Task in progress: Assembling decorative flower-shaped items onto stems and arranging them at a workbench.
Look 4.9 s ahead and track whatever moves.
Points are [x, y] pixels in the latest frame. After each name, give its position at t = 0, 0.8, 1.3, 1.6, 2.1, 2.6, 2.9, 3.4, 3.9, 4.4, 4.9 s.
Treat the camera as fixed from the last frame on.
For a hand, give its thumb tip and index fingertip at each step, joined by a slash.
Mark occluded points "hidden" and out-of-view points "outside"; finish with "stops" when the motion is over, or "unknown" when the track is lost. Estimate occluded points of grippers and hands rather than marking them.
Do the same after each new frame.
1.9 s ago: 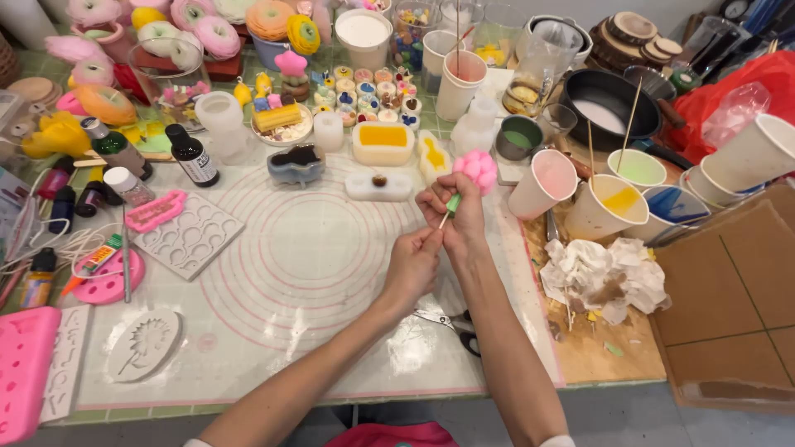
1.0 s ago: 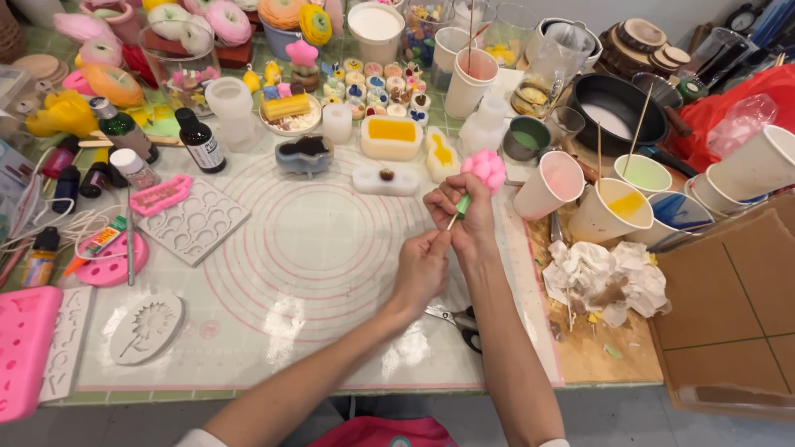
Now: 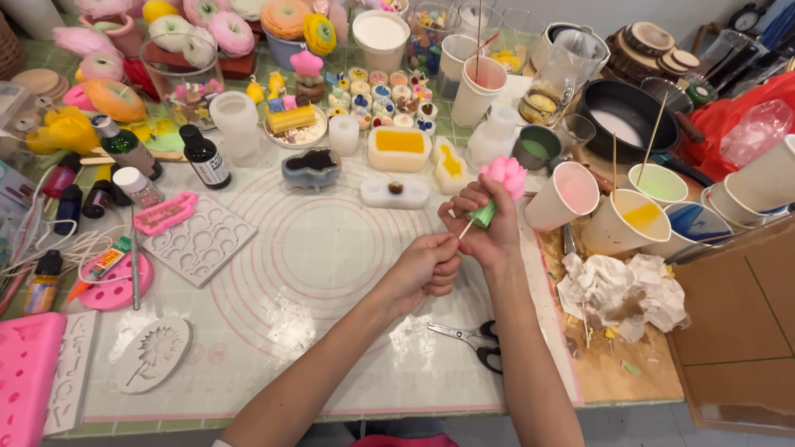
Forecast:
pink tulip bouquet candle on a wooden stick: [499, 184] [490, 181] [486, 182] [482, 179] [488, 177] [508, 192] [496, 212] [482, 173] [488, 177] [492, 179] [477, 175]
left hand: [457, 236]/[456, 250] [461, 229]/[450, 257] [460, 230]/[459, 259] [459, 231]/[460, 262] [457, 218]/[448, 246] [429, 223]/[435, 208] [435, 232]/[440, 227] [451, 240]/[455, 245] [453, 224]/[448, 257] [462, 228]/[458, 268] [454, 228]/[455, 262]
right hand: [487, 174]/[490, 195] [462, 187]/[480, 206] [458, 187]/[479, 207] [456, 186]/[478, 207] [459, 178]/[473, 196] [464, 184]/[465, 200] [442, 200]/[458, 224] [454, 179]/[465, 198] [457, 179]/[472, 198] [462, 184]/[480, 199] [455, 183]/[473, 197]

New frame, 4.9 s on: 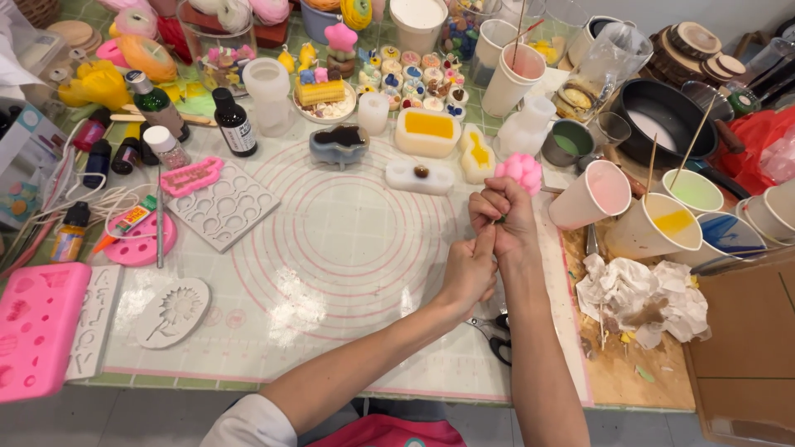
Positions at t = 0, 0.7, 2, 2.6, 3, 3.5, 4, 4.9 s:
pink tulip bouquet candle on a wooden stick: [517, 175] [487, 162] [466, 157] [491, 140] [514, 98] [362, 123] [311, 126] [344, 142]
left hand: [489, 226]/[487, 261] [466, 223]/[466, 264] [444, 220]/[443, 257] [449, 204]/[444, 241] [435, 140]/[441, 113] [407, 125]/[417, 123] [354, 127]/[350, 149] [380, 161]/[360, 172]
right hand: [492, 181]/[509, 197] [457, 171]/[478, 182] [432, 167]/[451, 172] [454, 152]/[467, 164] [478, 150]/[491, 124] [408, 192]/[427, 189] [376, 192]/[363, 207] [369, 205]/[370, 243]

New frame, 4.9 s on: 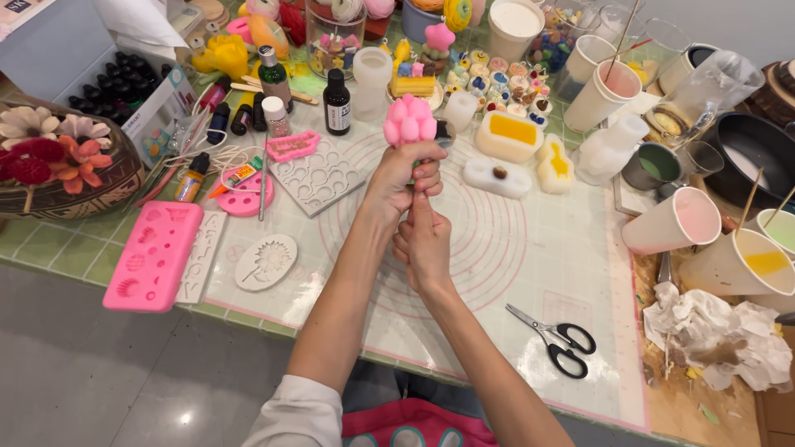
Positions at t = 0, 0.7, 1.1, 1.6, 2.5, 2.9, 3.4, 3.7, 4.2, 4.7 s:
pink tulip bouquet candle on a wooden stick: [410, 128] [410, 128] [409, 129] [460, 120] [576, 186] [580, 205] [557, 177] [594, 165] [611, 169] [614, 184]
left hand: [441, 151]/[420, 159] [441, 153]/[421, 159] [439, 156]/[418, 162] [472, 162]/[485, 159] [506, 215]/[495, 216] [517, 247]/[515, 249] [513, 231]/[511, 243] [577, 221]/[577, 229] [585, 216]/[576, 236] [522, 230]/[535, 212]
right hand: [424, 192]/[419, 228] [426, 194]/[419, 231] [422, 197]/[417, 236] [460, 190]/[454, 226] [536, 195]/[539, 172] [538, 207]/[546, 221] [536, 201]/[524, 179] [596, 178]/[556, 174] [607, 178]/[565, 168] [593, 196]/[573, 179]

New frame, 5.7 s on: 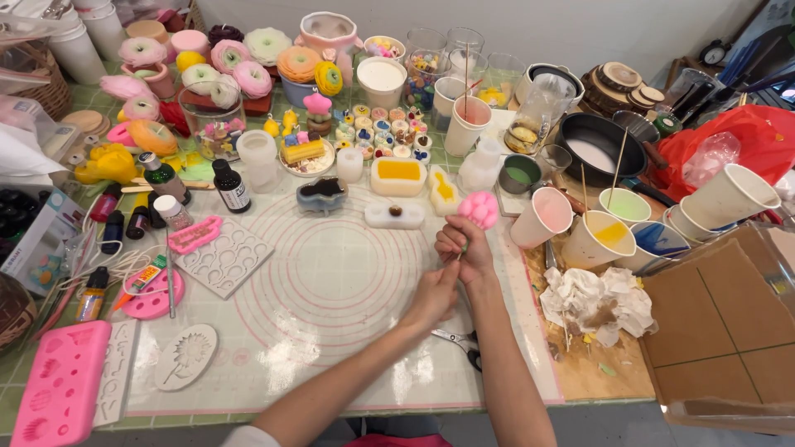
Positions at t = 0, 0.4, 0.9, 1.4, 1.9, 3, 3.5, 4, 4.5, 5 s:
pink tulip bouquet candle on a wooden stick: [477, 212] [476, 213] [490, 213] [495, 207] [487, 209] [473, 237] [491, 217] stops
left hand: [455, 262]/[452, 287] [446, 263]/[441, 292] [443, 259]/[435, 279] [451, 255]/[446, 276] [450, 259]/[445, 279] [439, 262]/[443, 270] [457, 256]/[455, 268] [467, 248]/[466, 265] [451, 253]/[447, 271] [459, 264]/[458, 280]
right hand: [451, 216]/[466, 233] [446, 220]/[460, 232] [448, 219]/[465, 230] [457, 220]/[453, 222] [458, 220]/[454, 221] [424, 255]/[432, 238] [469, 215]/[475, 234] stops

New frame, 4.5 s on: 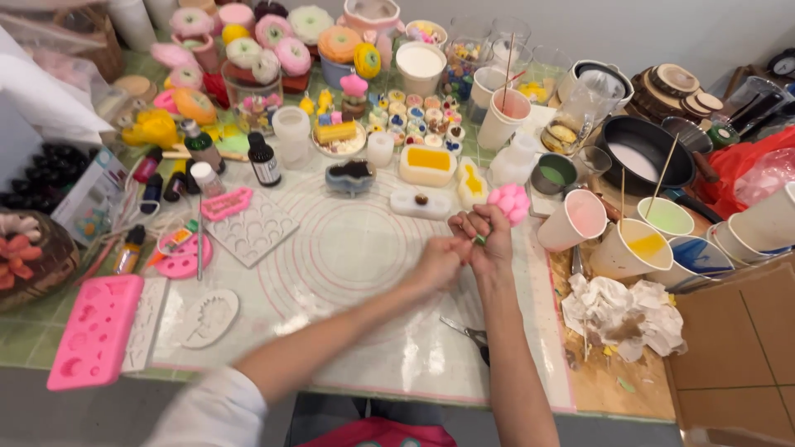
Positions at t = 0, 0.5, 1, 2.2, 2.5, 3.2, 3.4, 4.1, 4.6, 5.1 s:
pink tulip bouquet candle on a wooden stick: [507, 205] [509, 209] [502, 209] [505, 210] [503, 206] [517, 208] [521, 204] [537, 190] [518, 192] [506, 201]
left hand: [466, 244]/[461, 262] [474, 257]/[472, 273] [466, 253]/[465, 271] [481, 251]/[466, 278] [482, 249]/[471, 281] [474, 246]/[478, 251] [468, 239]/[470, 239] [445, 225]/[450, 239] [476, 238]/[481, 259] [478, 237]/[472, 267]
right hand: [478, 204]/[493, 228] [483, 206]/[498, 227] [474, 213]/[487, 232] [485, 216]/[500, 233] [480, 213]/[498, 229] [482, 207]/[489, 221] [483, 204]/[492, 219] [490, 189]/[500, 219] [489, 197]/[504, 216] [481, 206]/[496, 221]

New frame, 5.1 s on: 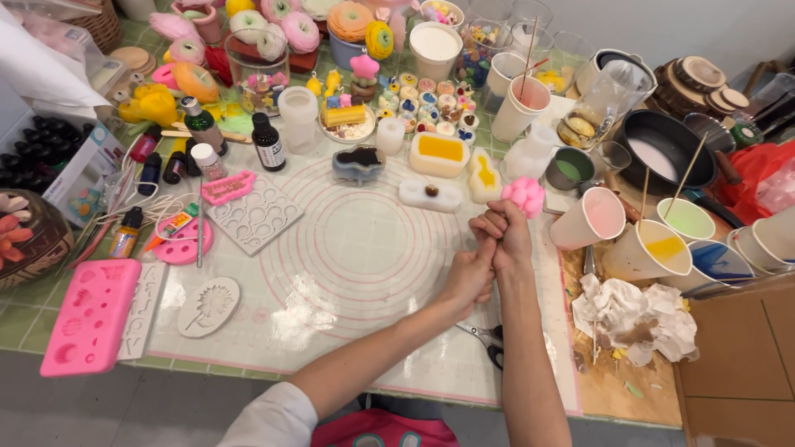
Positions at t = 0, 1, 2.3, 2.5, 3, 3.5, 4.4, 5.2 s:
pink tulip bouquet candle on a wooden stick: [522, 199] [499, 191] [531, 182] [460, 160] [350, 136] [375, 170] [386, 174] [391, 174]
left hand: [491, 235]/[482, 266] [471, 240]/[466, 273] [455, 212]/[447, 239] [454, 197]/[459, 158] [377, 152]/[379, 133] [409, 179]/[398, 193] [418, 189]/[402, 199] [419, 193]/[399, 202]
right hand: [494, 202]/[509, 219] [468, 199]/[486, 214] [493, 188]/[501, 192] [437, 197]/[434, 184] [404, 212]/[399, 228] [396, 226]/[395, 248] [409, 234]/[416, 267] [408, 236]/[412, 270]

